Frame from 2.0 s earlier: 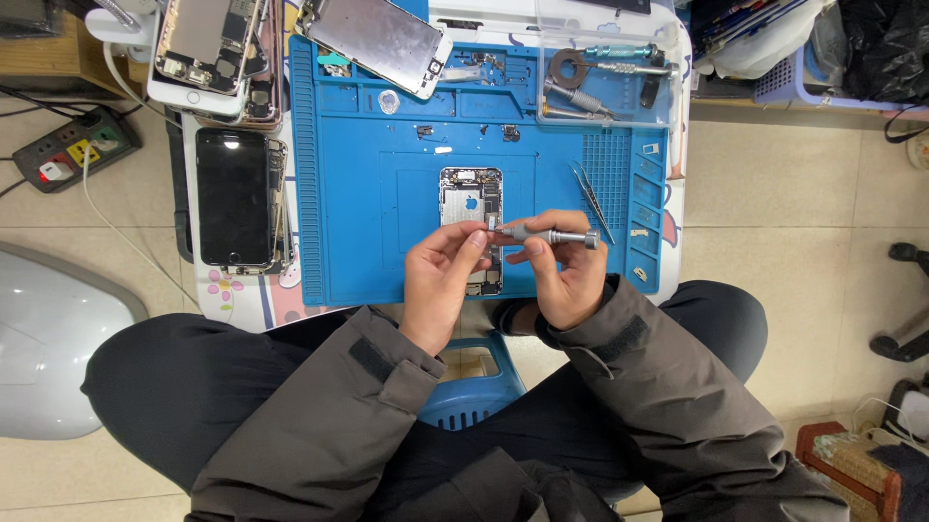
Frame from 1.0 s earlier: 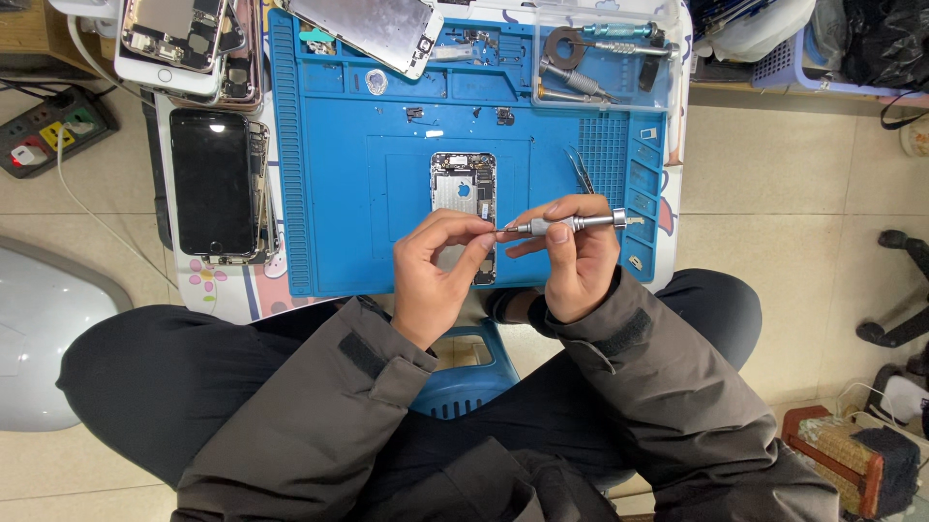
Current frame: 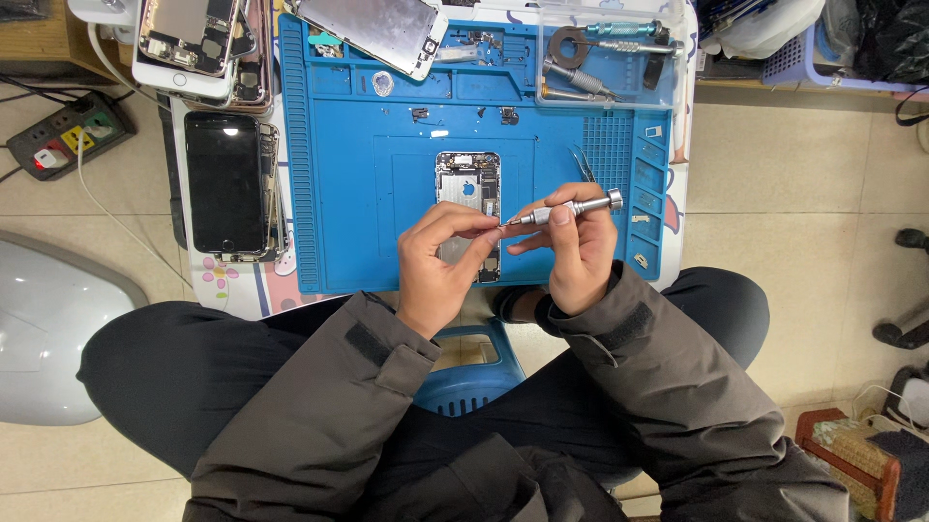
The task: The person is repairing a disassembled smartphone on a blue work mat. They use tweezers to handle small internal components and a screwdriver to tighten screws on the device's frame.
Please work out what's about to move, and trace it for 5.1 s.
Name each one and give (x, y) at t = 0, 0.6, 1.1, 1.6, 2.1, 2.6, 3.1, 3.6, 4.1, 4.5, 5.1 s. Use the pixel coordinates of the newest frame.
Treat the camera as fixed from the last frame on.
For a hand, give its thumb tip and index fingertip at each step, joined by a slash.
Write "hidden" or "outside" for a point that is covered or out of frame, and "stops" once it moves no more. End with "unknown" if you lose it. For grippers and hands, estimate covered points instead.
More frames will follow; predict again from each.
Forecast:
silver precision screwdriver: (563, 210) (549, 199) (533, 205) (530, 208) (526, 209) (526, 210) (525, 211) (525, 204) (499, 207) stops
left hand: (498, 228)/(498, 219) (492, 254)/(485, 215) stops
right hand: (564, 209)/(553, 204) (532, 193)/(534, 191) (514, 205)/(517, 203) (508, 208)/(512, 205) (506, 210)/(511, 205) (505, 209)/(510, 205) (502, 210)/(503, 202) (501, 205)/(522, 185) (503, 194)/(496, 198) (495, 197)/(491, 192) (494, 198)/(491, 195)

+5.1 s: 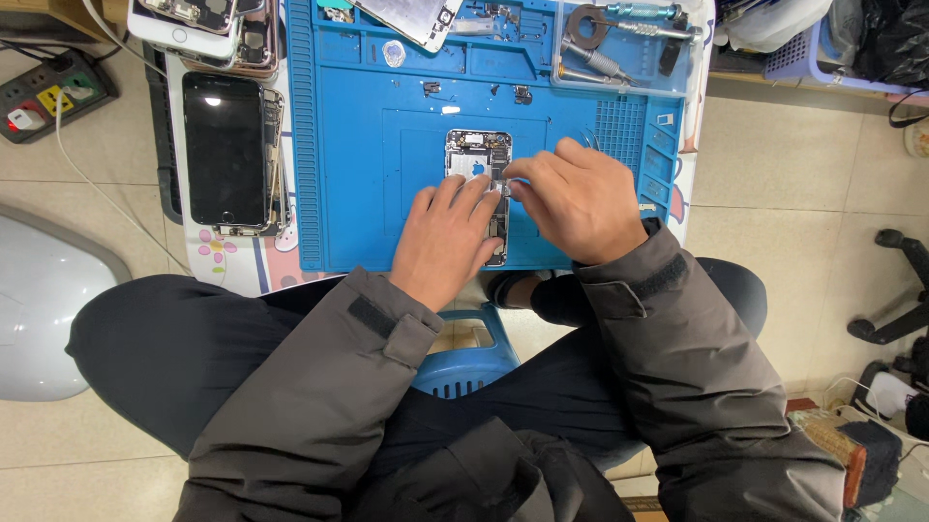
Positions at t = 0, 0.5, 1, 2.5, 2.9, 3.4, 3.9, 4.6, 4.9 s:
silver precision screwdriver: (512, 184) (519, 190) (516, 188) (517, 193) (520, 187) (513, 191) (516, 190) (583, 198) (595, 194)
right hand: (513, 179)/(510, 176) (519, 178)/(516, 172) (518, 181)/(512, 176) (517, 184)/(513, 184) (516, 182)/(517, 169) (513, 189)/(513, 178) (520, 178)/(518, 171) (583, 176)/(588, 164) (569, 177)/(575, 185)

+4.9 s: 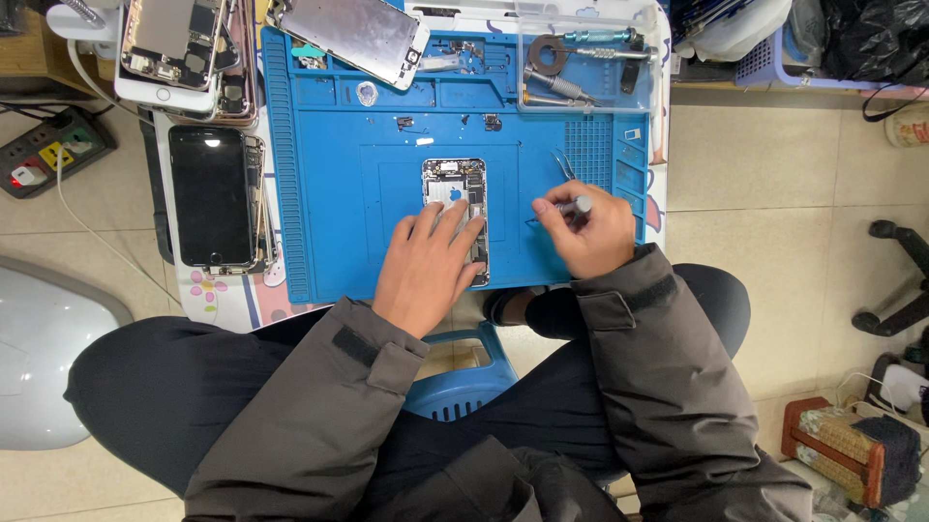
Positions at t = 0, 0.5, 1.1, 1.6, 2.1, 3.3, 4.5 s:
silver precision screwdriver: (566, 210) (569, 183) (568, 185) (565, 185) (568, 184) (532, 216) (499, 234)
left hand: (481, 262)/(479, 222) (480, 264)/(473, 220) (479, 266)/(471, 225) (480, 265)/(474, 225) (480, 265)/(474, 227) (453, 237)/(450, 229) (462, 253)/(453, 246)
right hand: (540, 197)/(547, 203) (556, 172)/(551, 179) (551, 174)/(548, 180) (547, 176)/(544, 181) (550, 173)/(546, 178) (515, 208)/(508, 210) (483, 232)/(478, 225)

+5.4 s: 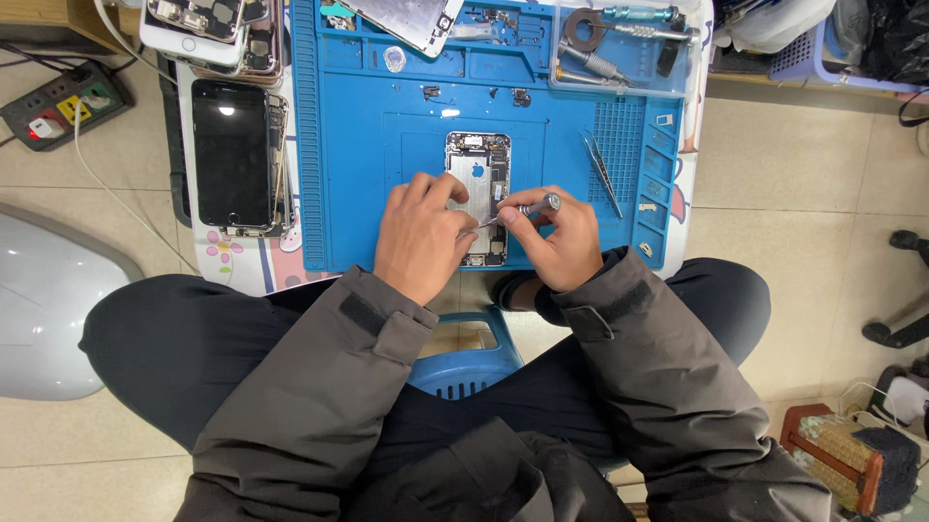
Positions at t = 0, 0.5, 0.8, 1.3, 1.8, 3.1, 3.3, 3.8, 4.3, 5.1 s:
silver precision screwdriver: (525, 212) (545, 208) (570, 194) (579, 214) (566, 214) (569, 212) (568, 208) (561, 200) (547, 210) (536, 213)
left hand: (479, 233)/(471, 230) (483, 224)/(474, 222) (485, 207)/(482, 211) (487, 206)/(501, 207) (490, 209)/(503, 208) (492, 210)/(504, 207) (487, 205)/(507, 201) (501, 243)/(499, 206) stops
right hand: (508, 209)/(502, 205) (523, 202)/(520, 202) (551, 187)/(543, 186) (545, 216)/(557, 200) (536, 217)/(548, 200) (539, 216)/(551, 200) (543, 210)/(552, 197) (539, 197)/(540, 197) (520, 207)/(521, 204) (515, 207)/(515, 208)

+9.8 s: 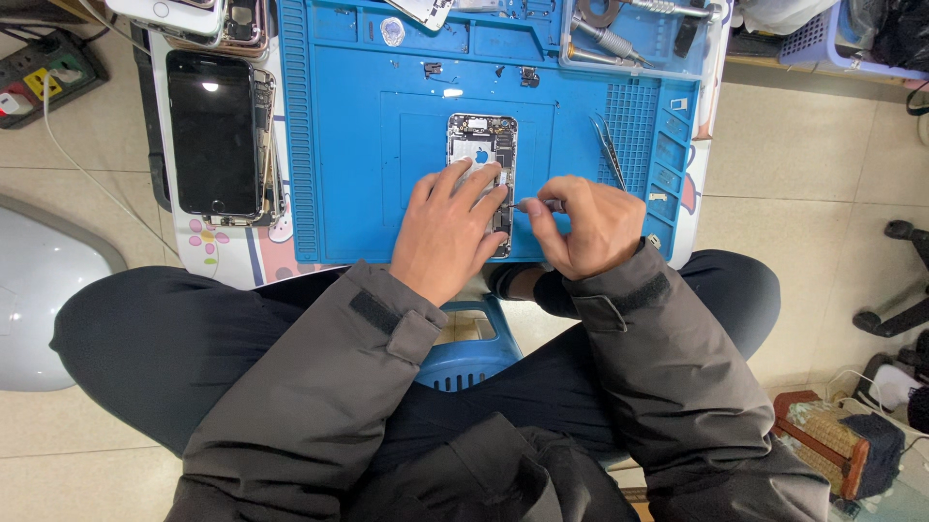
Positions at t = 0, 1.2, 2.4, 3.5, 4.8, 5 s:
silver precision screwdriver: (546, 206) (525, 204) (533, 208) (530, 205) (556, 204) (646, 164)
right hand: (527, 201)/(541, 196) (527, 206)/(518, 199) (531, 197)/(523, 191) (525, 196)/(525, 186) (541, 192)/(547, 185) (635, 151)/(653, 158)

